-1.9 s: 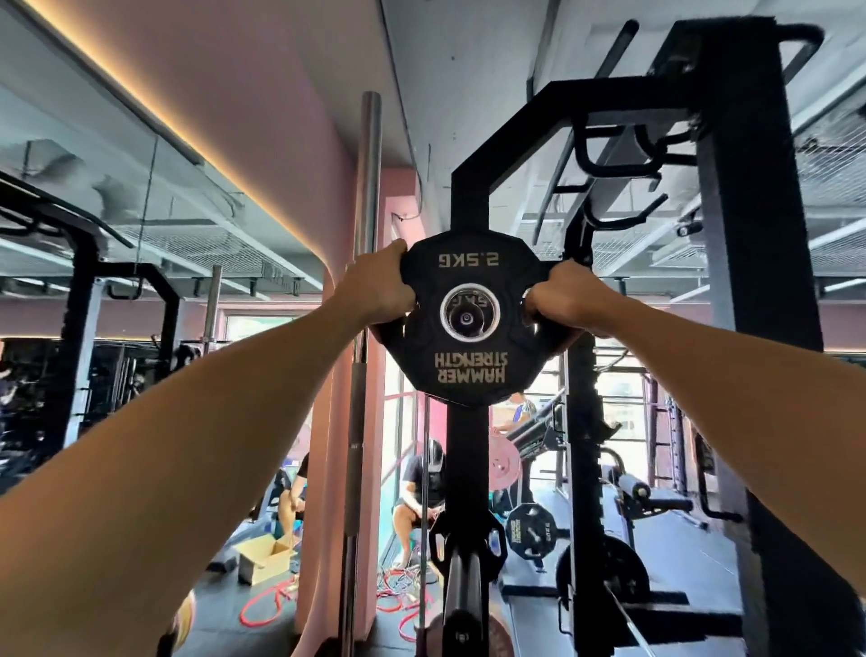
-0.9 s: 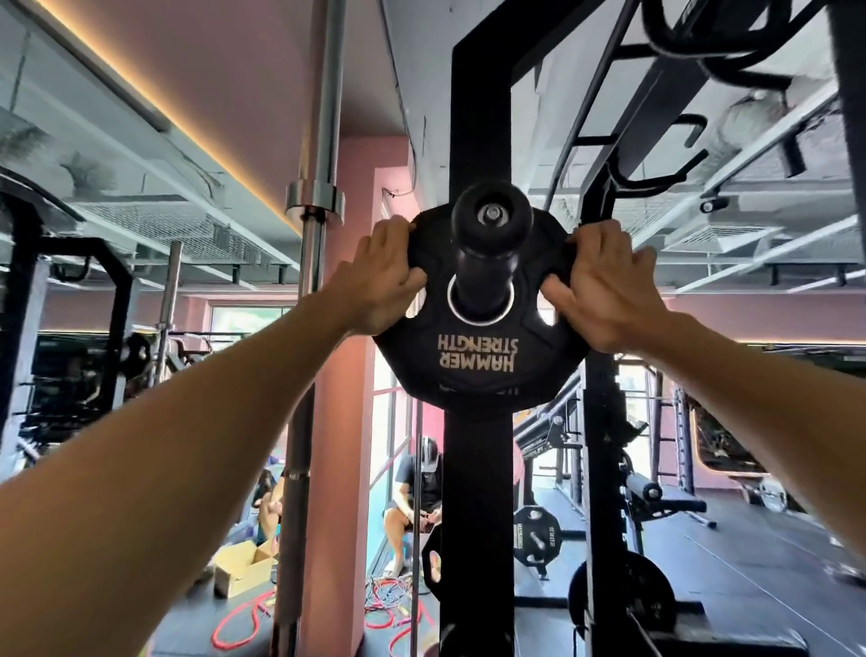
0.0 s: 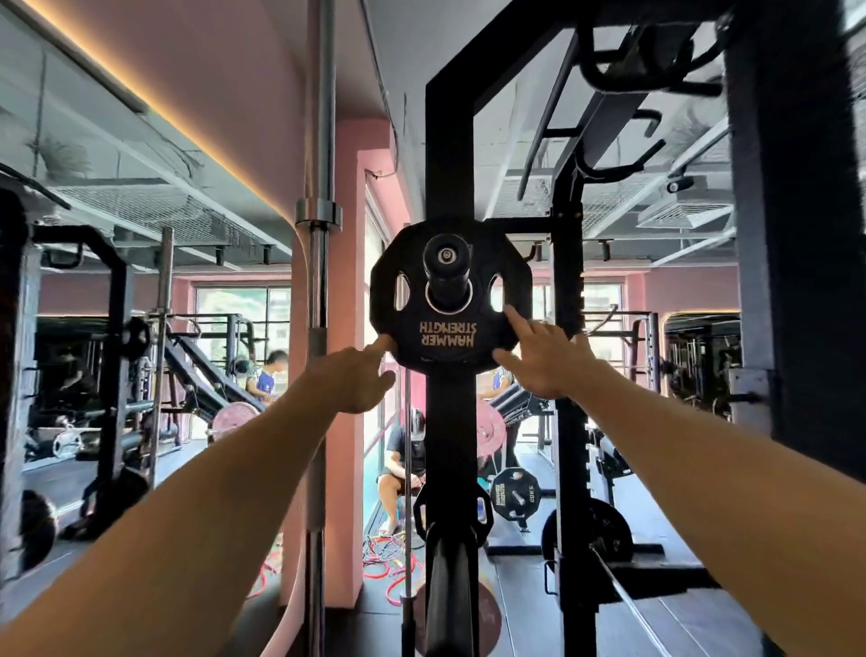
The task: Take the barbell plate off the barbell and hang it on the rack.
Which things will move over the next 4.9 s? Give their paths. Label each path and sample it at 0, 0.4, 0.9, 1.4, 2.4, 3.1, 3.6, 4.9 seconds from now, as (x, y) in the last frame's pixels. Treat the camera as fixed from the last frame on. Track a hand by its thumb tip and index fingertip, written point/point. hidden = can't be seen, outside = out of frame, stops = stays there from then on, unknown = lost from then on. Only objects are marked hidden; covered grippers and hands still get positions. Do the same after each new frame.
left hand: (392, 371)/(389, 333) (392, 460)/(364, 400) (559, 559)/(464, 419) outside unknown
right hand: (492, 349)/(508, 303) (544, 409)/(569, 344) outside/(865, 392) outside unknown

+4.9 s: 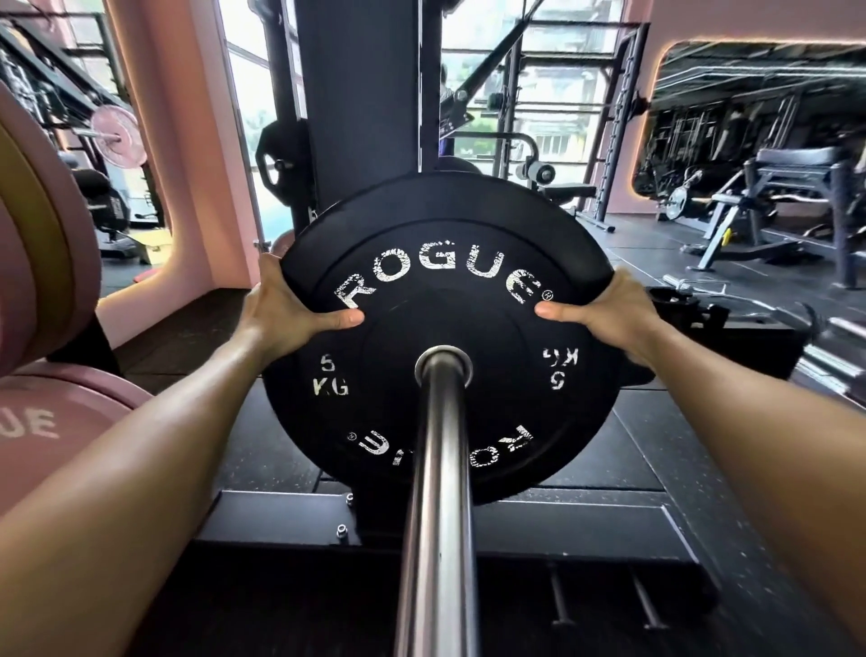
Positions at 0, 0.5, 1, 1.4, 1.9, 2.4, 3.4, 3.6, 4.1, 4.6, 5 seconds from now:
black 5 kg Rogue bumper plate: (444, 352) (441, 502) outside hidden hidden hidden hidden hidden hidden hidden hidden
left hand: (364, 315)/(301, 268) (298, 444)/(213, 354) outside unknown
right hand: (531, 312)/(566, 285) (597, 433)/(624, 361) outside/(773, 521) unknown

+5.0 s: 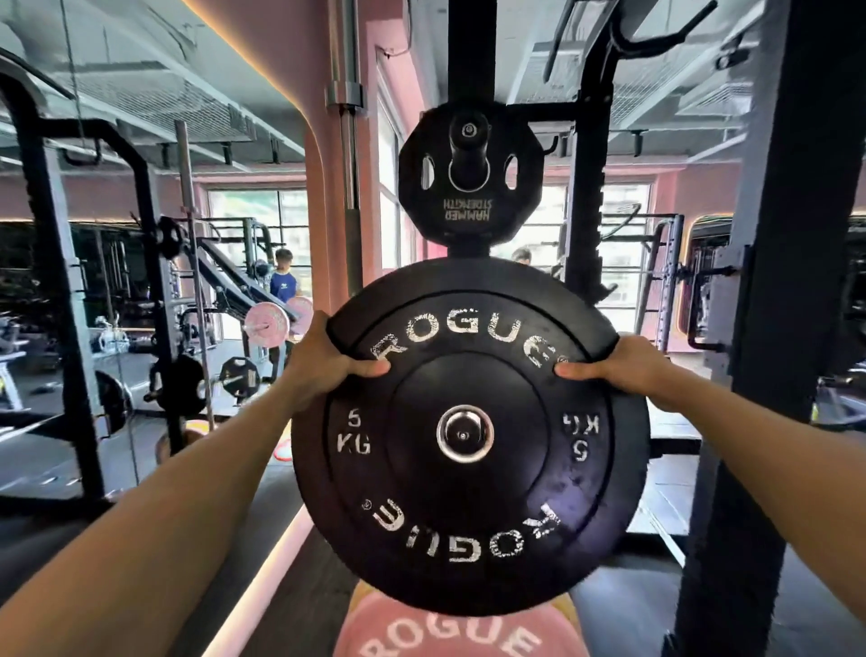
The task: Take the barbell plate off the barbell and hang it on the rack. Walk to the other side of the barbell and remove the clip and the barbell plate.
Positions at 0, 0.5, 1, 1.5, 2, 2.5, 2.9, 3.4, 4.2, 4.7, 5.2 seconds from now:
black 5 kg Rogue bumper plate: (467, 432) (465, 398) (464, 377) (464, 378) (465, 379) (463, 389) (463, 389) hidden hidden hidden hidden
left hand: (391, 368)/(344, 334) (402, 362)/(361, 333) (410, 349)/(376, 317) (409, 349)/(373, 324) (403, 380)/(369, 342) outside/(407, 648) outside unknown
right hand: (553, 376)/(567, 364) (531, 359)/(554, 336) (523, 346)/(546, 328) (520, 342)/(547, 327) (533, 379)/(570, 336) outside outside unknown

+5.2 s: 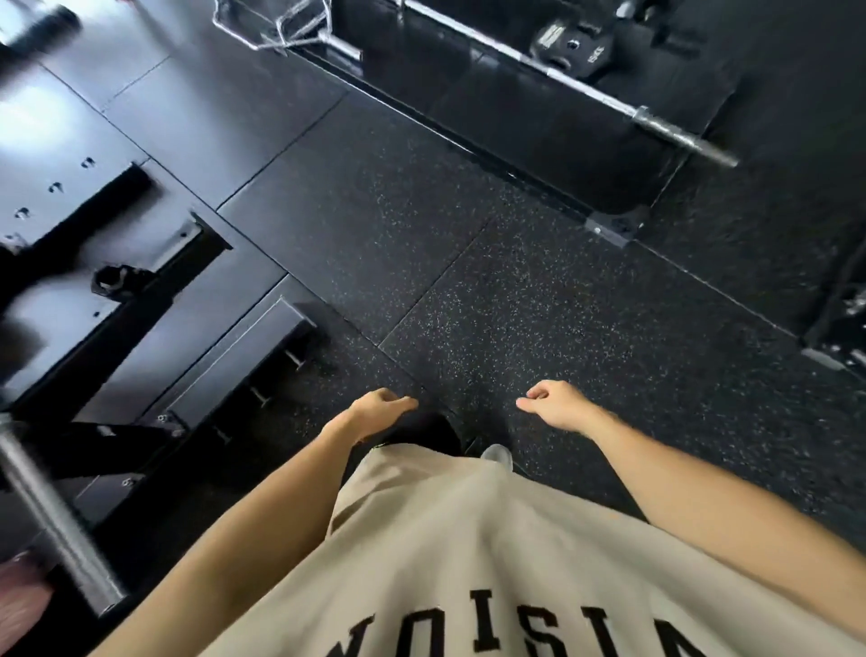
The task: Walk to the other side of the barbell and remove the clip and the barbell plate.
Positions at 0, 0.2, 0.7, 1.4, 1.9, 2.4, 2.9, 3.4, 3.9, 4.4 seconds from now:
left hand: (416, 396)/(400, 400) (412, 339)/(397, 350) (350, 160)/(341, 184) (248, 59)/(248, 83) outside/(131, 21) outside outside outside outside outside
right hand: (514, 395)/(525, 394) (504, 329)/(516, 331) (427, 140)/(438, 146) (297, 17)/(308, 26) outside outside outside outside outside outside

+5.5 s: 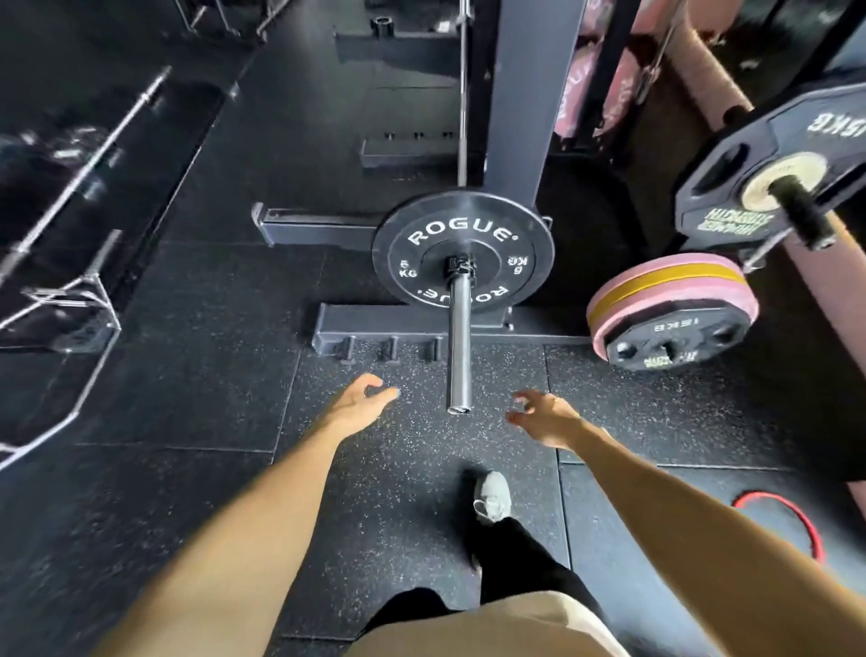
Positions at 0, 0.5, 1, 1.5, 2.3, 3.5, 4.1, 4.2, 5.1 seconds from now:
black barbell collar clip: (460, 268) (460, 268) (460, 268) (460, 268) (461, 269) (461, 267) (464, 272) (463, 278) (460, 400)
left hand: (400, 388)/(386, 386) (413, 241)/(409, 244) (414, 258)/(416, 263) (419, 271)/(424, 275) (432, 263)/(436, 269) (462, 257)/(449, 265) (456, 264)/(445, 275) (456, 269)/(443, 280) (458, 389)/(464, 390)
right hand: (503, 413)/(510, 397) (485, 247)/(490, 238) (477, 254)/(482, 256) (477, 275)/(480, 287) (473, 259)/(480, 280) (470, 256)/(474, 283) (486, 267)/(482, 290) (486, 272)/(481, 296) (490, 385)/(482, 408)

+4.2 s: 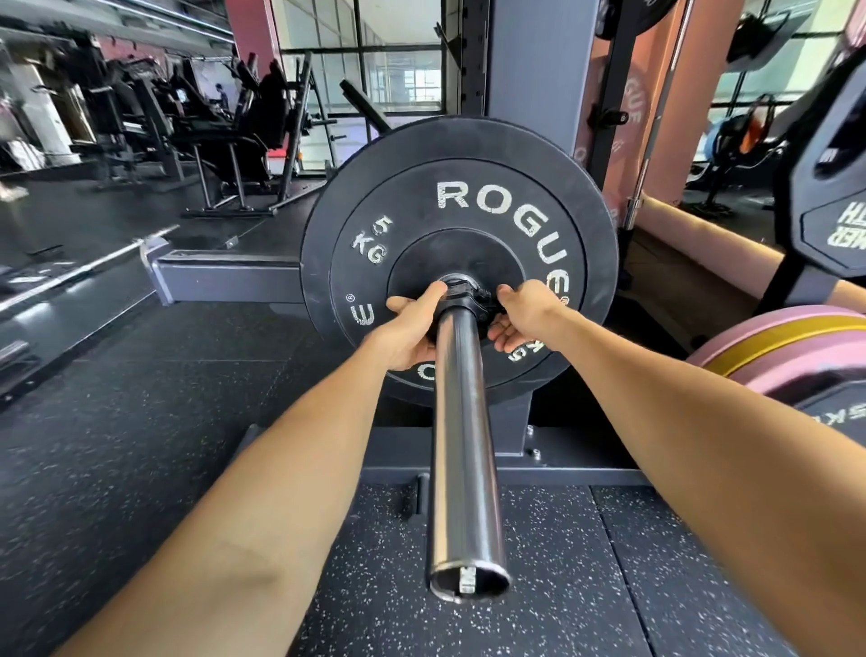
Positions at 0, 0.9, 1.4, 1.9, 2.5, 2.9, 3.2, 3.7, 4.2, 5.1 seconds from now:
black barbell collar clip: (461, 302) (470, 541) (419, 561) (152, 328) (185, 217) (236, 243) (244, 246) (231, 242) stops
left hand: (448, 286)/(425, 309) (463, 500)/(481, 516) (389, 512)/(448, 595) (88, 270)/(134, 278) (179, 224)/(164, 198) (233, 247)/(215, 226) (240, 250)/(222, 228) (217, 261)/(190, 238) (185, 306)/(161, 275) (400, 258)/(339, 205)
right hand: (503, 290)/(498, 332) (564, 486)/(544, 578) (519, 467)/(510, 560) (223, 245)/(221, 305) (234, 202)/(241, 202) (271, 233)/(276, 239) (281, 244)/(285, 245) (256, 239)/(278, 242) (213, 292)/(235, 261) (526, 273)/(581, 224)

